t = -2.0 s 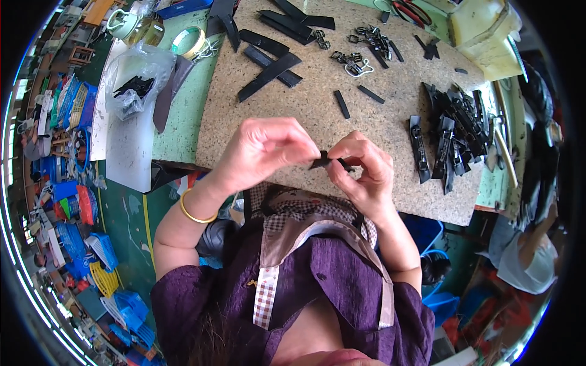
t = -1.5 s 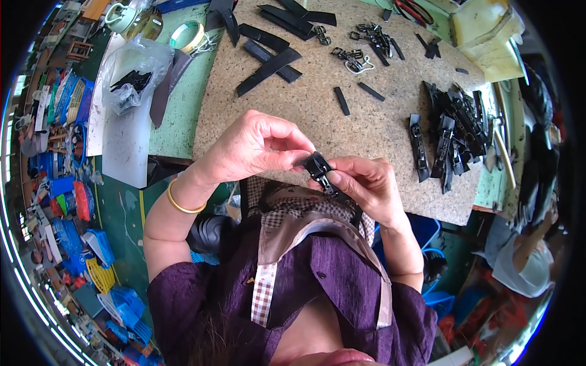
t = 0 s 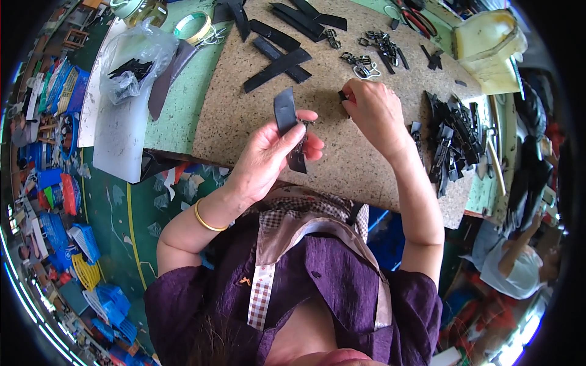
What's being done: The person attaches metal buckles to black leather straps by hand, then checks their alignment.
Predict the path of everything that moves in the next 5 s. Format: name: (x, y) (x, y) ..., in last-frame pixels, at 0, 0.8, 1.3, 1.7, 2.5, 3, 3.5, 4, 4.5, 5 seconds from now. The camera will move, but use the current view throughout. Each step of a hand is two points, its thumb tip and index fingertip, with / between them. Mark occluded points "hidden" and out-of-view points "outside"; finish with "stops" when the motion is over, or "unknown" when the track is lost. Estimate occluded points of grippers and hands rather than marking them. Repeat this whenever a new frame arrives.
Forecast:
black leather strap with buckle: (290, 130) (319, 143) (328, 148) (326, 142) (331, 147) (337, 157) (335, 162) (337, 175) (336, 168) (339, 169)
narrow black leather strip: (343, 96) (339, 137) (342, 147) hidden hidden hidden hidden hidden hidden hidden
left hand: (297, 126)/(313, 119) (327, 149)/(326, 134) (327, 147)/(328, 130) (317, 135)/(316, 127) (319, 157)/(320, 140) (314, 157)/(316, 148) (318, 169)/(317, 158) (323, 162)/(332, 155) (314, 150)/(318, 146) (326, 157)/(331, 154)
right hand: (351, 98)/(355, 98) (339, 147)/(343, 140) (342, 155)/(349, 143) (337, 161)/(355, 143) (333, 159)/(348, 144) (325, 156)/(336, 148) (330, 163)/(335, 158) (336, 168)/(337, 162) (341, 167)/(337, 158) (337, 177)/(339, 165)

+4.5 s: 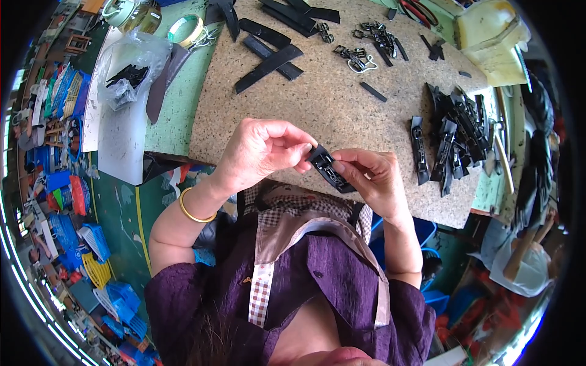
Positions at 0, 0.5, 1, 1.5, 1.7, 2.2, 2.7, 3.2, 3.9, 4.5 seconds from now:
black leather strap with buckle: (329, 169) (331, 170) (420, 127) (423, 128) stops
wide black leather strap: (268, 68) (268, 68) (268, 68) (268, 68) (268, 68) (268, 68) (268, 68) (274, 57) (330, 130) (342, 138)
narrow black leather strip: (374, 91) (374, 91) (374, 91) (368, 90) (365, 92) (347, 128) (351, 125) (347, 121) hidden hidden
dark metal buckle: (356, 62) (356, 62) (346, 70) (335, 78) (314, 105) (338, 135) (346, 137) (334, 140) (345, 167) hidden
left hand: (306, 150)/(311, 146) (319, 158)/(325, 154) (360, 80)/(361, 74) (334, 79)/(337, 74) (312, 93)/(316, 87) (334, 121)/(337, 116) (335, 138)/(336, 128) (278, 57)/(277, 44) (318, 116)/(328, 108) (328, 141)/(332, 117)
right hand: (336, 167)/(333, 158) (332, 178)/(332, 166) (419, 125)/(426, 110) (378, 92)/(378, 90) (371, 100)/(371, 93) (352, 136)/(352, 127) (350, 135)/(354, 126) (349, 133)/(352, 119) (338, 152)/(342, 135) (340, 152)/(356, 140)

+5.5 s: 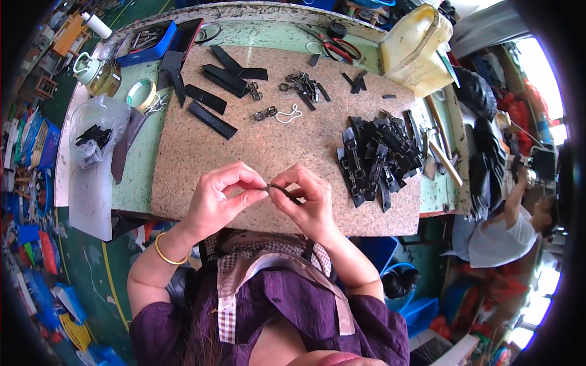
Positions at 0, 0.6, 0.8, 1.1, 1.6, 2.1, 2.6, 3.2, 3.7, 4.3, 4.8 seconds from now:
wide black leather strap: (282, 191) (270, 205) (267, 218) (269, 212) (267, 208) (288, 131) (232, 172) (253, 174) (259, 186) (258, 180) (274, 189)
narrow black leather strip: (389, 96) (389, 96) (389, 96) (389, 96) (389, 96) (389, 96) (389, 97) (280, 181) (280, 175) (284, 199) hidden
dark metal buckle: hidden hidden hidden (266, 217) (287, 173) (308, 126) (245, 173) (269, 177) (276, 186) hidden hidden
left hand: (264, 200)/(262, 192) (261, 207)/(260, 198) (256, 213)/(263, 205) (253, 205)/(259, 198) (252, 199)/(258, 194) (283, 215)/(288, 210) (237, 159)/(254, 153) (266, 174)/(266, 166) (275, 193)/(274, 179) (265, 188)/(268, 174) (264, 190)/(266, 181)
right hand: (271, 194)/(277, 187) (275, 204)/(276, 196) (268, 216)/(270, 207) (278, 208)/(272, 199) (273, 211)/(268, 201) (305, 159)/(313, 150) (390, 94)/(385, 86) (300, 184)/(303, 177) (284, 188)/(286, 180) (287, 202)/(290, 191) (283, 201)/(296, 190)

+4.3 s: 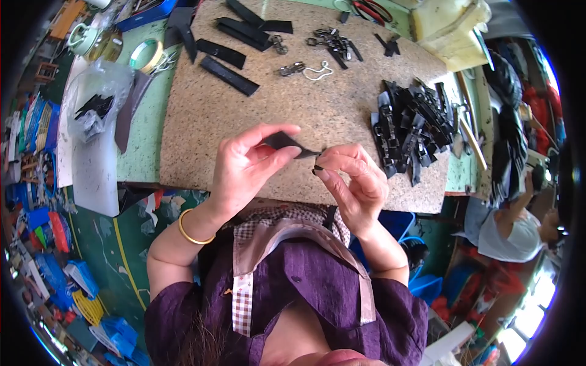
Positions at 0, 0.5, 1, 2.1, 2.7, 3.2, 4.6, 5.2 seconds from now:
wide black leather strap: (287, 144) (305, 155) (302, 164) (307, 179) (301, 188) (376, 136) (382, 138) (382, 138)
narrow black leather strip: (355, 50) (355, 50) (355, 50) (355, 50) (355, 50) (355, 50) (316, 132) (318, 133)
dark metal buckle: (291, 70) (291, 70) (291, 70) (291, 70) (291, 70) (291, 70) (306, 144) (306, 156)
left hand: (294, 154)/(298, 137) (293, 156)/(295, 145) (295, 172)/(296, 153) (280, 166)/(289, 160) (294, 177)/(300, 171) (312, 104)/(315, 97) (298, 126)/(301, 123) (303, 153)/(305, 140)
right hand: (318, 170)/(324, 158) (313, 169)/(330, 157) (311, 166)/(323, 157) (312, 176)/(306, 169) (310, 194)/(305, 185) (367, 140)/(371, 118) (321, 140)/(324, 130) (316, 144)/(318, 138)

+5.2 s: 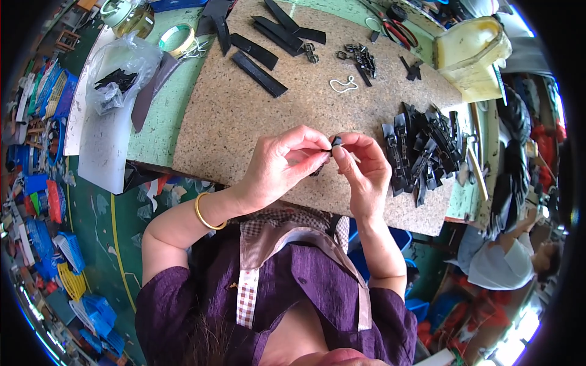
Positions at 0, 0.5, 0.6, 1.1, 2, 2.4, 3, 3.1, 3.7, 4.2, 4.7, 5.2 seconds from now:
wide black leather strap: (259, 74) (260, 72) (253, 68) (332, 146) (320, 150) (323, 151) (325, 158) (329, 163) (321, 180) (308, 192) (307, 182) (336, 132)
narrow black leather strip: (337, 142) (355, 138) (358, 137) hidden hidden hidden hidden hidden hidden hidden hidden hidden
dark metal buckle: (323, 162) (343, 164) (345, 159) (337, 154) hidden hidden hidden hidden hidden (318, 201) (306, 182) (330, 133)
left hand: (321, 159)/(324, 146) (260, 82)/(283, 69) (264, 77)/(286, 63) (307, 166)/(305, 141) (307, 151)/(306, 138) (308, 154)/(308, 139) (309, 162)/(314, 142) (310, 160)/(313, 147) (305, 171)/(307, 165) (293, 182)/(298, 176) (286, 163)/(290, 162) (308, 191)/(310, 195)
right hand: (334, 152)/(336, 147) (359, 144)/(357, 137) (361, 144)/(357, 137) (340, 150)/(341, 143) (320, 166)/(338, 156) (322, 165)/(342, 157) (322, 165)/(331, 157) (318, 169)/(327, 161) (320, 179)/(323, 174) (307, 186)/(306, 181) (313, 187)/(313, 175) (348, 144)/(360, 131)

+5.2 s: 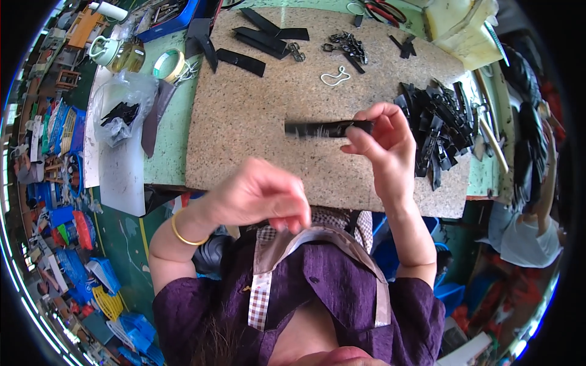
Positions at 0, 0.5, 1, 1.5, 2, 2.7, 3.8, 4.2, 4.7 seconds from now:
wide black leather strap: (325, 129) (263, 127) (277, 137) (306, 148) (303, 138) (313, 150) (325, 156) (314, 167) (313, 189)
narrow black leather strip: (355, 64) (345, 55) (307, 135) (322, 138) (320, 163) hidden hidden hidden hidden
dark metal buckle: (320, 131) (272, 130) (288, 140) hidden hidden hidden hidden hidden hidden
left hand: (305, 193)/(310, 195) (259, 114)/(277, 103) (285, 134)/(286, 128) (315, 157)/(312, 140) (308, 145)/(306, 132) (300, 147)/(305, 140) (297, 155)/(298, 149) (307, 162)/(300, 157) (298, 178)/(306, 172)
right hand: (343, 138)/(354, 122) (354, 63)/(352, 65) (326, 139)/(321, 130) (325, 152)/(329, 143) (326, 161)/(330, 150) (325, 163)/(341, 151) (314, 156)/(315, 145) (312, 170)/(317, 162) (313, 182)/(311, 179)

